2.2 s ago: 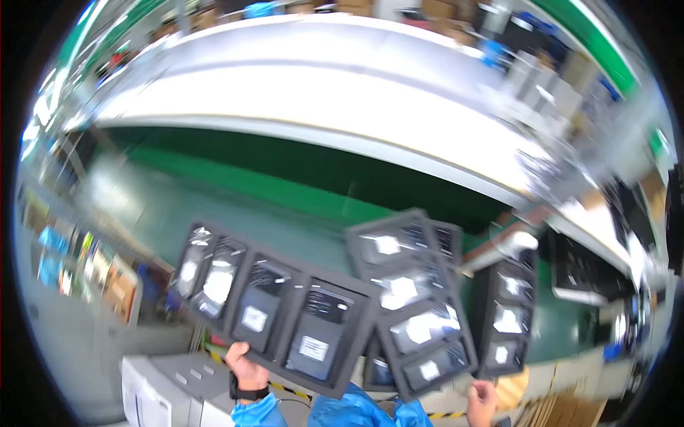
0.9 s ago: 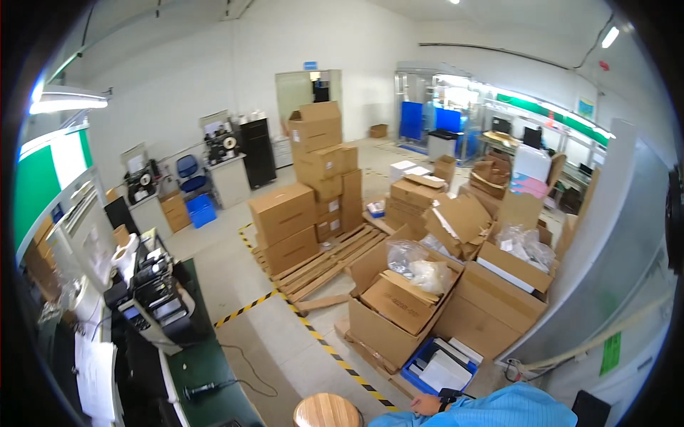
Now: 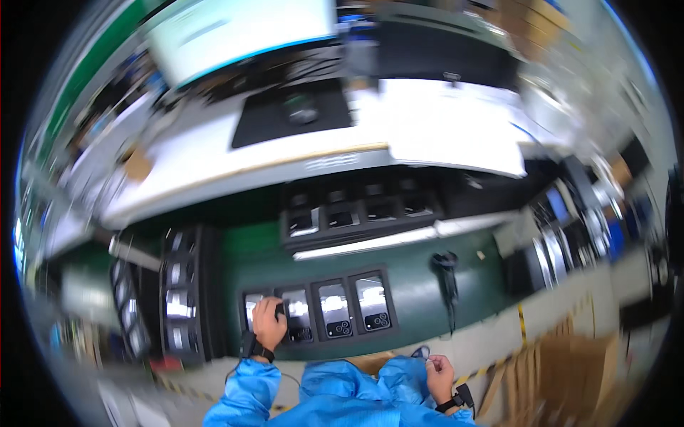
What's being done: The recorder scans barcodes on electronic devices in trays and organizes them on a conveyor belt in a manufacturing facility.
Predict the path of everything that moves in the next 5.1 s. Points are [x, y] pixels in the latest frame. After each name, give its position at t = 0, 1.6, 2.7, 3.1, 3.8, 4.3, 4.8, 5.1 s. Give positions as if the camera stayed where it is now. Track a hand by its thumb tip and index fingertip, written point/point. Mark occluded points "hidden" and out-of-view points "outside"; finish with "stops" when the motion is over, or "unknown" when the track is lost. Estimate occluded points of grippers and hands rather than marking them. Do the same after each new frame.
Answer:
black foam tray with four slots: [316, 311] [315, 396] [339, 315] [353, 293] stops
black handheld barcode scanner: [447, 272] [472, 248] [481, 261] [481, 261] [433, 290] [482, 263] [478, 247] [475, 242]
dark smartphone with barcode sticker: [372, 303] [372, 303] [404, 295] [415, 289] stops
dark smartphone with barcode sticker: [335, 310] [335, 310] [357, 311] [377, 305] stops
dark smartphone with barcode sticker: [297, 315] [297, 315] [316, 315] [333, 304] stops
dark smartphone with barcode sticker: [254, 310] [254, 310] [274, 320] [296, 315] stops
left hand: [279, 315]/[279, 302] outside [272, 337]/[255, 328] [314, 324]/[297, 309] [405, 275]/[409, 259] [419, 274]/[420, 256] [421, 260]/[415, 244] [419, 258]/[414, 246]
right hand: [430, 364]/[430, 360] [471, 259]/[480, 251] [424, 301]/[422, 291] [451, 291]/[458, 271] [430, 300]/[426, 296] [474, 272]/[477, 265] [476, 250]/[480, 244] [475, 245]/[479, 241]

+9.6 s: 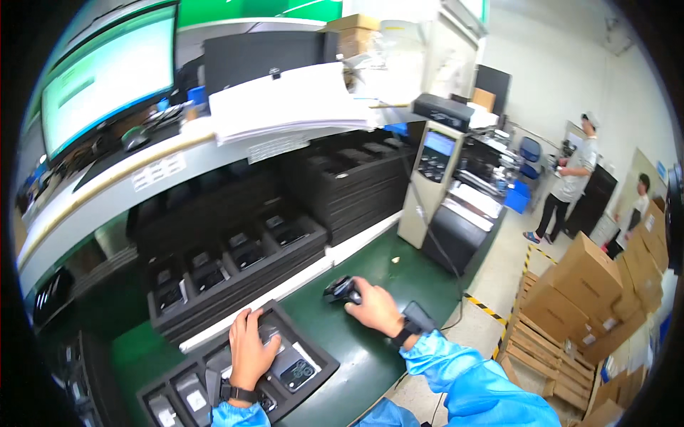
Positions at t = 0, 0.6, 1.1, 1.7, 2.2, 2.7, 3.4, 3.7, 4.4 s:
black handheld barcode scanner: [346, 292] [258, 382] [368, 300] [361, 290] [356, 291] [362, 284] [360, 287] [359, 288] [363, 294]
left hand: [276, 338]/[259, 314] [228, 354]/[219, 345] [248, 355]/[237, 339] [248, 351]/[240, 341] [251, 351]/[241, 344] [234, 344]/[223, 344] [229, 349]/[220, 347] [229, 349]/[221, 348] [224, 346]/[223, 351]
right hand: [350, 305]/[358, 276] [272, 398]/[260, 353] [376, 308]/[372, 275] [363, 295]/[366, 265] [359, 294]/[363, 265] [372, 291]/[369, 260] [370, 294]/[370, 262] [369, 295]/[369, 262] [459, 200]/[460, 199]

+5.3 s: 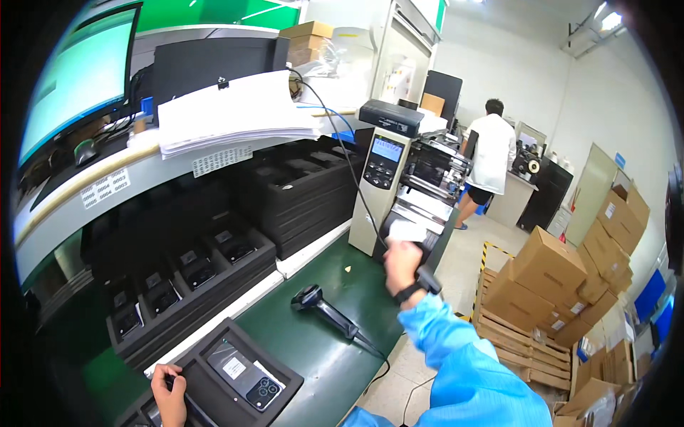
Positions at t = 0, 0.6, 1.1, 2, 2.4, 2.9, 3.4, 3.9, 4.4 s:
black handheld barcode scanner: [321, 307] [321, 307] [321, 307] outside [218, 406] [323, 295] [313, 292] stops
dark smartphone with barcode sticker: [190, 409] [181, 398] [202, 399] [214, 396] stops
white printed label: [407, 232] [204, 406] [236, 400] stops
left hand: [178, 378]/[174, 378] [175, 378]/[171, 377] [193, 385]/[189, 377] [149, 391]/[144, 380] [152, 396]/[145, 386] [144, 392]/[143, 385] [177, 394]/[151, 379] [169, 394]/[148, 372] [153, 394]/[156, 390]
right hand: [388, 238]/[387, 249] outside [304, 329]/[312, 303] outside outside/[228, 413] [323, 311]/[328, 302] [313, 307]/[318, 298] stops

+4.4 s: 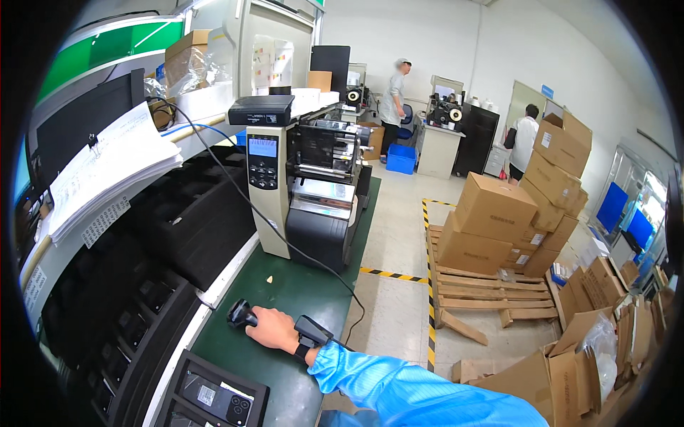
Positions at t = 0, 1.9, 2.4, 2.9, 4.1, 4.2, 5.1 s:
black handheld barcode scanner: [244, 315] [244, 321] [244, 321] hidden [223, 340] [211, 351] [236, 365]
white printed label: hidden [311, 182] [310, 179] [241, 312] outside stops
right hand: [251, 329]/[255, 319] [245, 316]/[254, 280] [294, 186]/[287, 194] [251, 332]/[257, 347] [245, 338]/[238, 320] [237, 348]/[229, 338] [259, 369]/[254, 361]

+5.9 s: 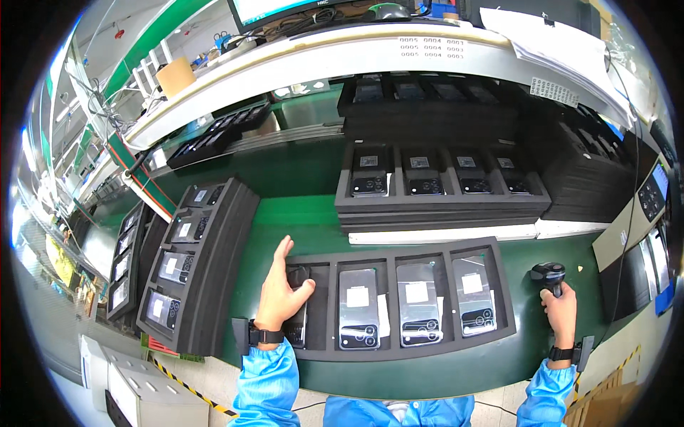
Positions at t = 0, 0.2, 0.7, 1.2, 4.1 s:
left hand: [310, 285]/[290, 240] [302, 280]/[284, 242] [295, 281]/[290, 269] [291, 282]/[296, 268] [319, 274]/[313, 261]
right hand: [546, 294]/[548, 294] [546, 293]/[548, 293] [544, 296]/[548, 294] [542, 295]/[548, 295] [604, 256]/[604, 246]

